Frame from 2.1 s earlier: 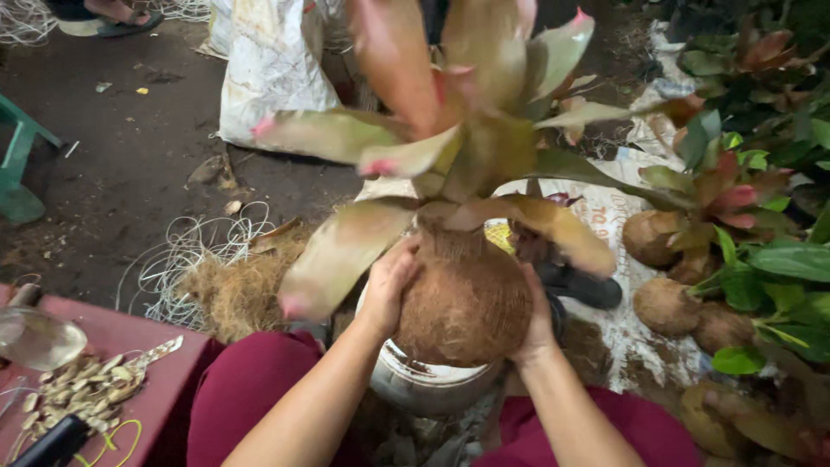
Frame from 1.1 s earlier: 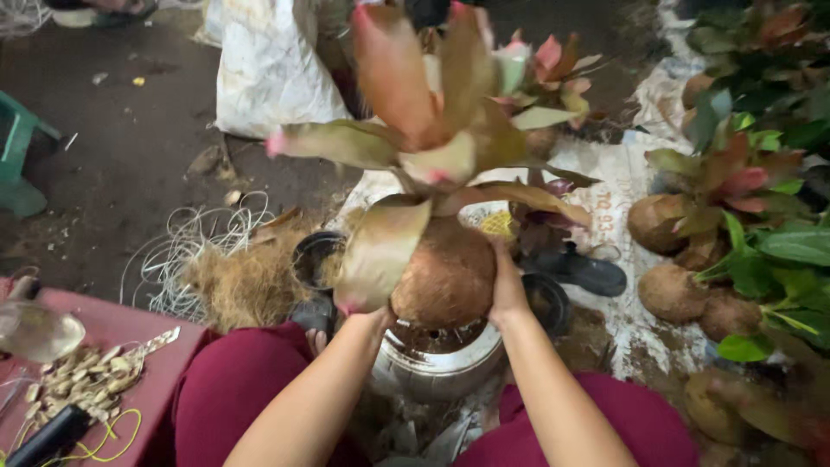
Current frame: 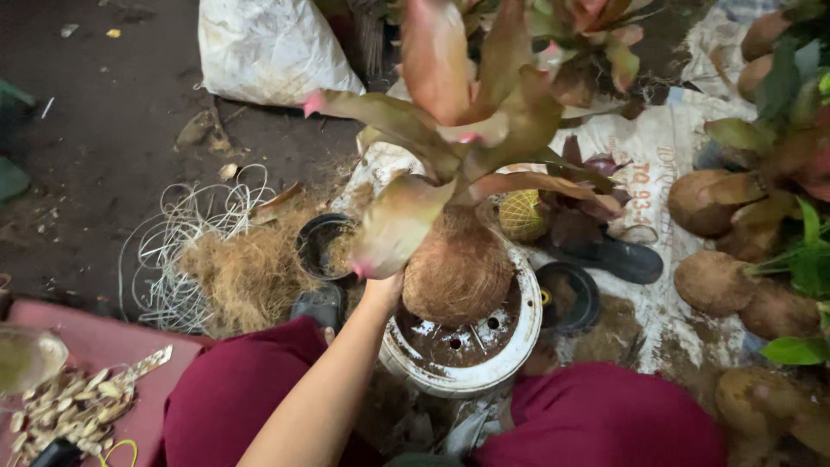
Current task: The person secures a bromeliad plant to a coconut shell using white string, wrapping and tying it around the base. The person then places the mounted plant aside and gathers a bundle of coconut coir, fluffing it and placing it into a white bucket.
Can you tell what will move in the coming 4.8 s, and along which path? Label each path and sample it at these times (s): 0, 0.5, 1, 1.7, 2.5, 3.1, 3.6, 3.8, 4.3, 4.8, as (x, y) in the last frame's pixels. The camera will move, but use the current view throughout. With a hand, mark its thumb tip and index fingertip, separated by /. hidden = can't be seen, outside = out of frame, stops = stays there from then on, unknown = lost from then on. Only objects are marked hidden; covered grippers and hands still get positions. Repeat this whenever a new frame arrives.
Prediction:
bromeliad with round coir-wrapped base: (458, 208) (463, 212) (465, 212) (483, 204) (485, 199) (486, 210) (480, 204) (478, 214) (472, 210) (494, 216)
left hand: (402, 241)/(399, 222) (406, 247)/(408, 235) (412, 247)/(413, 231) (403, 230)/(408, 222) (417, 233)/(421, 224) (405, 231)/(418, 231) (414, 227)/(433, 221) (417, 226)/(438, 226) (406, 222)/(424, 225) (426, 229)/(443, 220)
right hand: (478, 379)/(471, 370) (469, 380)/(462, 372) (519, 254)/(518, 245) (517, 238)/(498, 227) (518, 235)/(494, 226) (518, 241)/(494, 238) (521, 254)/(503, 243) (515, 257)/(504, 251) (500, 238)/(497, 232) (498, 231)/(484, 232)

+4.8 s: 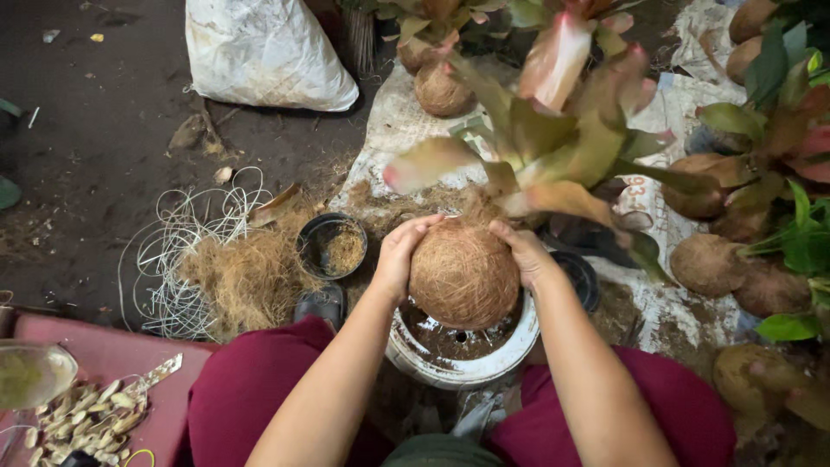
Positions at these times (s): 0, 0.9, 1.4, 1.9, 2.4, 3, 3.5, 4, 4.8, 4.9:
bromeliad with round coir-wrapped base: (490, 210) (543, 238) (543, 234) (563, 235) (561, 239) (569, 236) (573, 239) (572, 234) (534, 212) (525, 211)
left hand: (423, 228)/(439, 217) (403, 258)/(416, 221) (413, 256)/(415, 212) (386, 243)/(406, 210) (392, 254)/(414, 221) (450, 299)/(418, 225) (488, 299)/(462, 221) (407, 275)/(394, 190) (421, 218)/(448, 212) (426, 221)/(438, 212)
right hand: (495, 225)/(481, 226) (551, 236)/(500, 232) (547, 235)/(499, 226) (574, 227)/(515, 215) (573, 236)/(519, 223) (574, 240)/(516, 223) (568, 238)/(517, 221) (581, 226)/(531, 216) (521, 215)/(526, 203) (501, 227)/(506, 216)

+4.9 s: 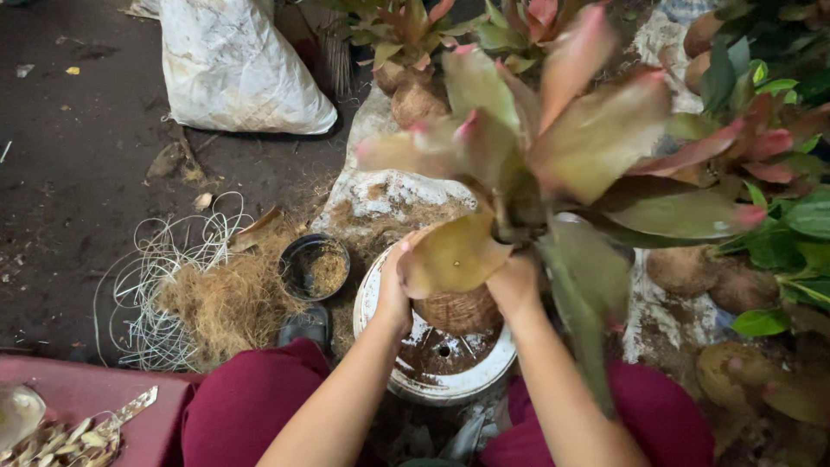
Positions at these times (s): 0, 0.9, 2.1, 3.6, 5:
bromeliad with round coir-wrapped base: (499, 231) (444, 224) (382, 235) stops
left hand: (403, 246)/(416, 235) (390, 246)/(403, 253) (405, 280)/(385, 241) (386, 225)/(394, 244) (391, 233)/(395, 232)
right hand: (477, 247)/(482, 236) (489, 248)/(468, 244) (484, 247)/(451, 243) (360, 310)/(371, 258) (398, 250)/(423, 203)

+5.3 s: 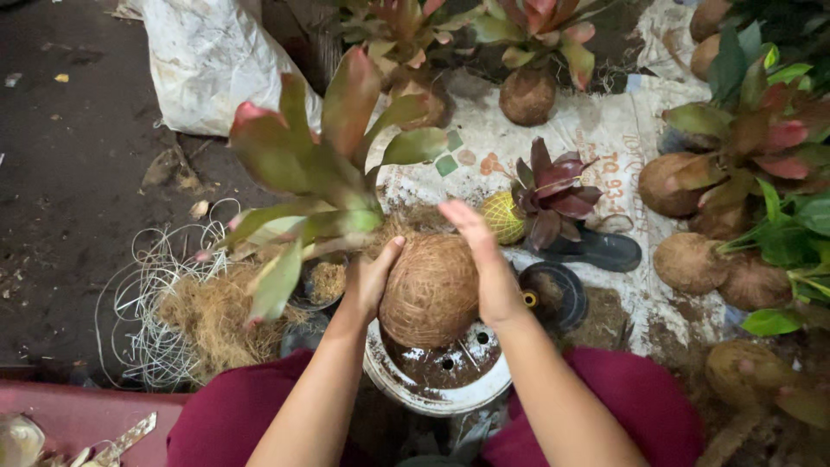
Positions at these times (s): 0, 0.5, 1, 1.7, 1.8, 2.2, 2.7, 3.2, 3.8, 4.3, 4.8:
bromeliad with round coir-wrapped base: (384, 236) (384, 236) (385, 242) (401, 246) (412, 241) (480, 222) (482, 219) (478, 216) (507, 217) (510, 213) (534, 197)
left hand: (398, 241)/(390, 232) (393, 242)/(393, 238) (394, 253)/(398, 246) (430, 266)/(411, 234) (438, 263)/(417, 240) (422, 237)/(416, 201) (421, 254)/(454, 249) (408, 250)/(452, 237) (400, 251)/(457, 249) (395, 258)/(456, 249) (390, 267)/(438, 242)
right hand: (481, 232)/(458, 202) (480, 247)/(467, 219) (513, 239)/(473, 226) (505, 254)/(470, 262) (507, 254)/(463, 264) (541, 263)/(502, 245) (554, 248)/(509, 236) (567, 237)/(516, 228) (552, 249)/(508, 240) (563, 240)/(508, 238) (585, 230)/(529, 226)

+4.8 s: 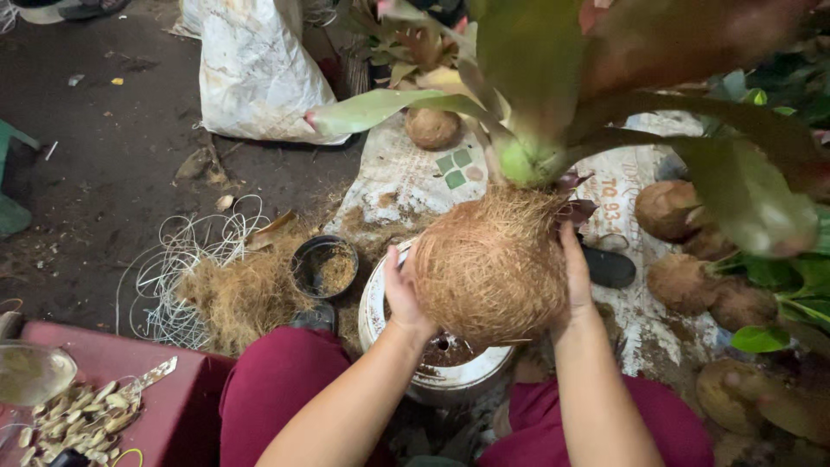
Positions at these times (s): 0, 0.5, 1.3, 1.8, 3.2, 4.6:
bromeliad with round coir-wrapped base: (519, 195) (489, 194) (528, 230) (527, 227) (517, 222) (462, 200)
left hand: (388, 248)/(433, 233) (369, 253)/(405, 229) (394, 244)/(443, 236) (389, 245)/(426, 241) (396, 246)/(432, 243) (351, 235)/(405, 222)
right hand: (562, 224)/(514, 223) (529, 228)/(487, 224) (513, 256)/(507, 223) (509, 245)/(500, 225) (496, 232)/(509, 211) (444, 221)/(440, 200)

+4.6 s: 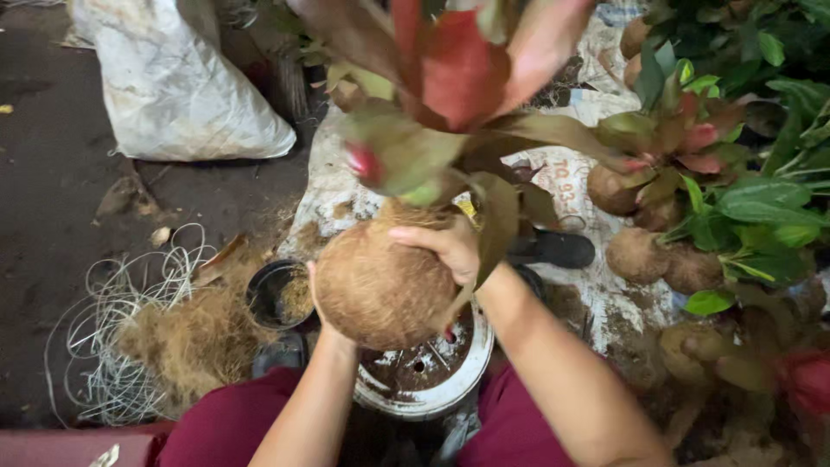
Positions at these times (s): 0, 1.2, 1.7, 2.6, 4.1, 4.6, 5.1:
bromeliad with round coir-wrapped base: (418, 208) (429, 128) (429, 145) (426, 145) (344, 180) stops
left hand: (307, 258)/(363, 235) (399, 266)/(371, 239) (399, 274)/(370, 244) (396, 274)/(372, 246) (364, 289)/(418, 286) (348, 356)/(333, 294) (256, 295)/(264, 276)
right hand: (401, 237)/(394, 214) (418, 145)/(427, 136) (421, 154)/(435, 143) (417, 156)/(437, 137) (332, 424)/(309, 392) (335, 278)/(305, 275) (259, 417)/(228, 358)

